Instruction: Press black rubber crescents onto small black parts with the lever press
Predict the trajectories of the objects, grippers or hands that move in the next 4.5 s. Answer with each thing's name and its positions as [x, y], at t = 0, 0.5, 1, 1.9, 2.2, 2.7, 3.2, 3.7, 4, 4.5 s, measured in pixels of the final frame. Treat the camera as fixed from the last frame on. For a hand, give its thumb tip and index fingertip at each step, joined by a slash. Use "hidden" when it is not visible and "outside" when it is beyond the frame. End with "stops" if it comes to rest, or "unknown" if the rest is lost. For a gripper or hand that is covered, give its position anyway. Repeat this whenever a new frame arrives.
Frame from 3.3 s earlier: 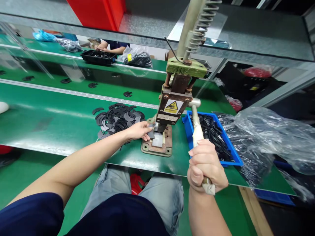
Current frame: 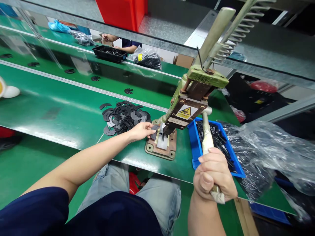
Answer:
tape-wrapped press lever: [208, 141] [208, 142] [207, 142] [282, 121] stops
black rubber crescent: [163, 136] [163, 136] [163, 136] [154, 137] [153, 153] [154, 160] [154, 152] [146, 135] [143, 90] [141, 96]
black rubber crescent: [154, 128] [159, 129] [158, 129] [151, 132] [152, 145] [154, 152] [157, 146] [149, 139] hidden hidden
small black plastic part: hidden hidden hidden [157, 135] [162, 154] [166, 159] hidden hidden hidden hidden
left hand: [159, 132]/[154, 130] [160, 132]/[157, 130] [161, 133]/[155, 131] [156, 135]/[150, 134] [156, 149]/[149, 147] [159, 154]/[152, 154] [159, 151]/[147, 153] [153, 140]/[152, 140] [146, 98]/[148, 93] [115, 107]/[116, 104]
right hand: [207, 173]/[203, 178] [207, 174]/[201, 177] [211, 177]/[201, 177] [208, 139]/[228, 133] [154, 153]/[159, 151] [158, 156]/[159, 157] [157, 158]/[156, 157] [169, 161]/[169, 152] [197, 161]/[197, 154] [209, 155]/[212, 150]

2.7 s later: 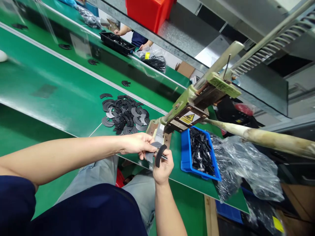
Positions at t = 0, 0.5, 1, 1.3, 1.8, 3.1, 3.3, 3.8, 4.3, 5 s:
black rubber crescent: [160, 155] [160, 148] [158, 132] [159, 89] [162, 95] stops
black rubber crescent: [154, 148] [157, 144] [149, 136] hidden hidden hidden hidden hidden hidden hidden
small black plastic part: hidden hidden hidden hidden hidden [179, 153] [160, 154] [156, 158] [154, 158] [148, 146]
left hand: [160, 151]/[153, 150] [159, 149]/[148, 148] [154, 137]/[151, 138] [151, 97]/[152, 93] [118, 99]/[118, 96] [123, 122]/[121, 113] [144, 148]/[149, 138] [154, 161]/[160, 156] [152, 161]/[156, 158] [149, 150]/[152, 145]
right hand: [157, 153]/[157, 154] [155, 155]/[154, 154] [165, 159]/[166, 150] [188, 161]/[189, 156] [196, 159]/[199, 155] [180, 158]/[185, 153] [163, 161]/[168, 153] [158, 164]/[162, 156] [156, 163]/[159, 154] [211, 150]/[222, 143]

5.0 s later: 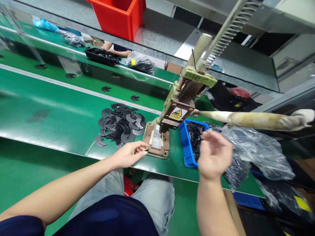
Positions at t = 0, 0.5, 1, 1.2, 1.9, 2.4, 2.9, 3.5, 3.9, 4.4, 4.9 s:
tape-wrapped press lever: [253, 119] [248, 120] [251, 120] [254, 120] [253, 121] [254, 122] [255, 118] [200, 139] [197, 138] stops
small black plastic part: [146, 149] [145, 148] [146, 136] [151, 133] [153, 132] [158, 135] stops
black rubber crescent: hidden hidden hidden hidden hidden hidden hidden hidden hidden [135, 119] [145, 134]
left hand: [147, 153]/[149, 148] [146, 152]/[148, 145] [153, 139]/[151, 139] [154, 131]/[150, 135] [155, 130]/[152, 130] [156, 136]/[157, 137] [155, 136]/[158, 137] [155, 135]/[157, 133] [140, 124]/[142, 121] [131, 126]/[132, 124] [146, 136]/[146, 133]
right hand: [203, 141]/[213, 132] [242, 112]/[231, 113] [243, 110]/[242, 122] [244, 110]/[242, 122] [246, 109]/[241, 122] [248, 110]/[242, 120] [245, 120]/[256, 100] [192, 164]/[195, 168] [193, 164]/[191, 166] stops

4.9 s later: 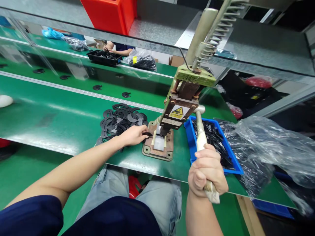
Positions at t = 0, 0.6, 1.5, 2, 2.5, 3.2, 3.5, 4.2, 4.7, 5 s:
black rubber crescent: [147, 134] [154, 131] [156, 136] [155, 137] [157, 136] [159, 137] stops
black rubber crescent: hidden hidden hidden hidden hidden [140, 128] [143, 130] [153, 131] stops
left hand: [147, 136]/[147, 133] [156, 132]/[152, 132] [161, 136]/[158, 134] [160, 136]/[157, 134] [161, 127]/[159, 132] [140, 136]/[137, 130] [139, 130]/[139, 130] [153, 135]/[151, 133] [157, 134]/[153, 133] [156, 133]/[153, 131]

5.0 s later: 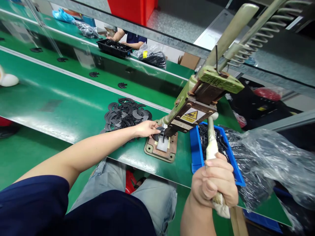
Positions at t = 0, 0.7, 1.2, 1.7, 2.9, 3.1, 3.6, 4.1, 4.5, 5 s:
tape-wrapped press lever: [213, 149] [219, 152] [297, 134] stops
small black plastic part: hidden hidden [156, 139] [161, 159] hidden hidden hidden hidden hidden hidden
black rubber crescent: [163, 137] [163, 137] [156, 141] [154, 158] [160, 174] [161, 172] [142, 106] [140, 90] stops
black rubber crescent: [159, 131] [159, 132] [149, 135] [150, 150] [156, 166] [156, 161] hidden hidden hidden hidden
left hand: [161, 133]/[158, 131] [164, 134]/[157, 132] [156, 137]/[148, 136] [156, 152]/[149, 150] [164, 165]/[153, 158] [164, 167]/[161, 163] [145, 111]/[141, 113] [135, 94]/[135, 92] [113, 123]/[111, 113] [132, 140]/[124, 121]
right hand: [213, 182]/[206, 185] [233, 183]/[221, 183] [181, 149]/[190, 142] [155, 157]/[155, 155] [160, 172]/[159, 170] [162, 172]/[160, 167] [182, 155]/[181, 153] [183, 155]/[180, 155] [186, 163]/[183, 161] [207, 160]/[217, 153]

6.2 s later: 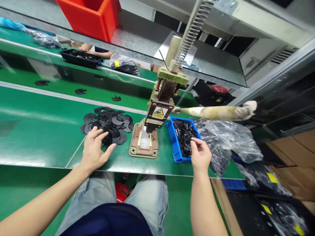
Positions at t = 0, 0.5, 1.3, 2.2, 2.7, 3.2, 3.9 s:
tape-wrapped press lever: [218, 113] [218, 113] [218, 113] [217, 112] [195, 130] [186, 132] [178, 133]
small black plastic part: [193, 138] [145, 159] [139, 162] [143, 135] [145, 134] stops
left hand: [113, 144]/[109, 133] [144, 158]/[147, 157] [138, 166]/[141, 155] [142, 135]/[144, 136] [140, 136]/[145, 136] [140, 135]/[144, 135] [115, 124]/[118, 119]
right hand: [192, 141]/[192, 139] [148, 163]/[148, 158] [148, 168]/[147, 163] [283, 105]/[216, 120] [195, 140]/[196, 148] unknown

